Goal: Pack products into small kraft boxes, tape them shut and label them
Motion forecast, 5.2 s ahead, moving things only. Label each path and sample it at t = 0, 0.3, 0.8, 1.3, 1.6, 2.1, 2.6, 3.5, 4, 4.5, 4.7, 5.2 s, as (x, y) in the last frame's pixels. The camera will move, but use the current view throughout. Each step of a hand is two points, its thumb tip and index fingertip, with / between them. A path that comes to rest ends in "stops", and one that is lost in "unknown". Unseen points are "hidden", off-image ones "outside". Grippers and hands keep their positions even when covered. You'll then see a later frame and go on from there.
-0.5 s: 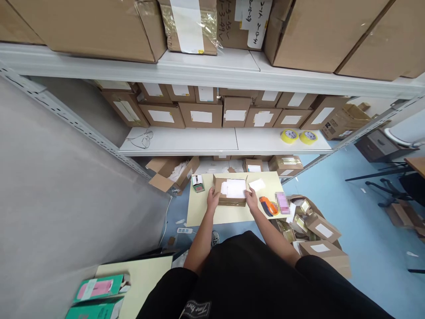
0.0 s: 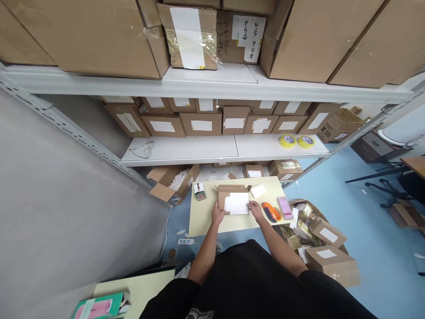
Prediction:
small kraft shipping box: (234, 200) (238, 198) (238, 196) (238, 202) (237, 207) (242, 211) (242, 225) outside outside outside outside outside
left hand: (226, 209)/(219, 199) (231, 213)/(224, 203) (233, 201)/(231, 198) (233, 217)/(232, 213) (232, 223)/(233, 220) (236, 225)/(236, 221) (242, 245)/(241, 240) outside outside outside outside outside
right hand: (248, 203)/(247, 202) (251, 211)/(250, 203) (251, 198)/(250, 194) (247, 201)/(248, 191) (244, 201)/(244, 194) (243, 199)/(244, 197) (241, 212)/(237, 200) outside outside outside outside outside

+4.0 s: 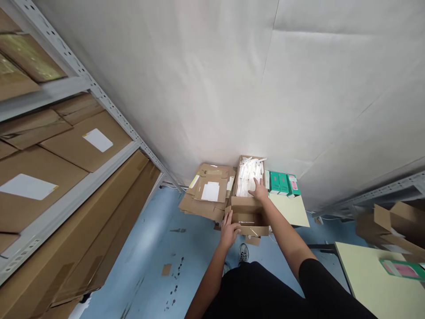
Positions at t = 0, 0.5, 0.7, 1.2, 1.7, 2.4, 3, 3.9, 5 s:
small kraft shipping box: (248, 218) (249, 217) (248, 216) (236, 213) (248, 221) (373, 300) outside outside outside
green and white product carton: (402, 269) (402, 269) (402, 269) (402, 269) (402, 269) (402, 269) (402, 269) (394, 247) outside
handful of white paper filler: hidden hidden (254, 183) (249, 193) (254, 215) (350, 286) outside outside outside
left hand: (238, 230)/(241, 227) (238, 225)/(240, 222) (236, 223)/(239, 220) (226, 220)/(229, 218) (235, 226)/(239, 226) (326, 279)/(331, 280) (404, 315)/(411, 318) (409, 249)/(422, 239) outside
right hand: (250, 190)/(254, 179) (256, 185)/(253, 181) (257, 187)/(252, 182) (249, 196)/(245, 190) (247, 223)/(248, 219) (377, 314)/(396, 303) outside (404, 248)/(414, 250) outside

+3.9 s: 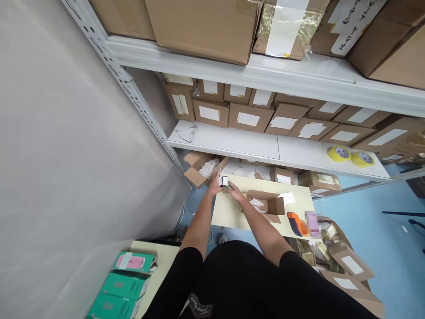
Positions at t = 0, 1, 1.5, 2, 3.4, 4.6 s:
small kraft shipping box: (266, 206) (266, 206) (266, 207) (268, 212) outside outside
green and white product carton: (224, 183) (262, 196) (262, 207) (263, 211) outside outside
left hand: (226, 187)/(220, 172) (253, 205)/(253, 188) (252, 219)/(251, 204) (253, 220)/(254, 220) outside outside
right hand: (225, 189)/(226, 179) (276, 206)/(280, 190) (280, 211)/(285, 197) (285, 219)/(287, 203) outside outside

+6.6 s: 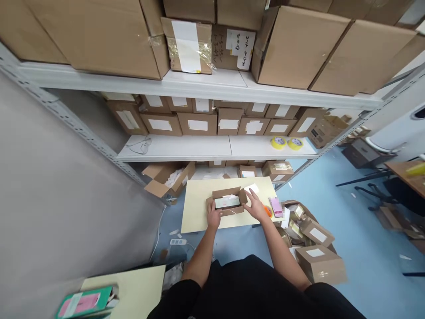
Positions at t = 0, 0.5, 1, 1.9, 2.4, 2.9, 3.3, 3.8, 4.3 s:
orange and blue tape dispenser: (268, 211) (259, 206) (263, 210) (263, 210) (262, 206) (260, 209) (248, 195) (241, 204) (244, 207)
left hand: (221, 214)/(222, 211) (220, 208)/(217, 199) (221, 212)/(222, 207) (226, 208)/(223, 199) (226, 207)/(224, 199) (226, 207)/(225, 199) (226, 209)/(226, 202) (230, 211)/(229, 203) (242, 202)/(241, 204)
right hand: (244, 204)/(244, 190) (252, 208)/(255, 196) (237, 208)/(237, 201) (243, 203)/(248, 198) (263, 208)/(265, 204) (259, 213)/(261, 211) (250, 201)/(249, 196) (242, 208)/(243, 206) (245, 215)/(246, 210)

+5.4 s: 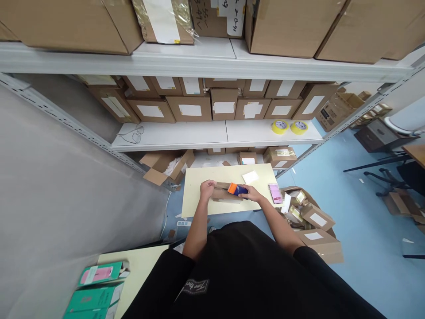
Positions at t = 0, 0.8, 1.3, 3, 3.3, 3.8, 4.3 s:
small kraft shipping box: (226, 192) (226, 192) (226, 192) (236, 195) (241, 195) (235, 194) (219, 194)
orange and blue tape dispenser: (237, 190) (235, 189) (237, 189) hidden (266, 195) (259, 195) hidden
left hand: (215, 183)/(216, 184) (211, 185)/(214, 185) (209, 185)/(212, 185) (228, 191)/(223, 190) (231, 192)/(227, 190) (224, 191)/(222, 191) (212, 184)/(215, 185)

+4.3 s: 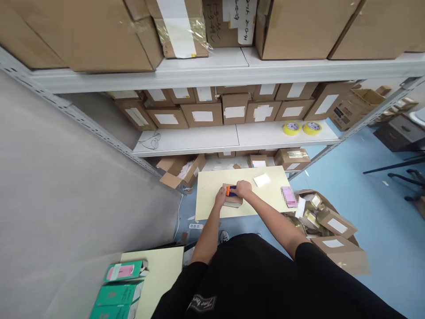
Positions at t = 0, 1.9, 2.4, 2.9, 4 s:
small kraft shipping box: (232, 197) (236, 198) (250, 197) (238, 193) (230, 193)
orange and blue tape dispenser: hidden (235, 194) (283, 202) (257, 194) (246, 199)
left hand: (225, 186)/(227, 187) (226, 193)/(223, 193) (238, 192)/(236, 193) (224, 188)/(221, 191) (225, 189)/(223, 190)

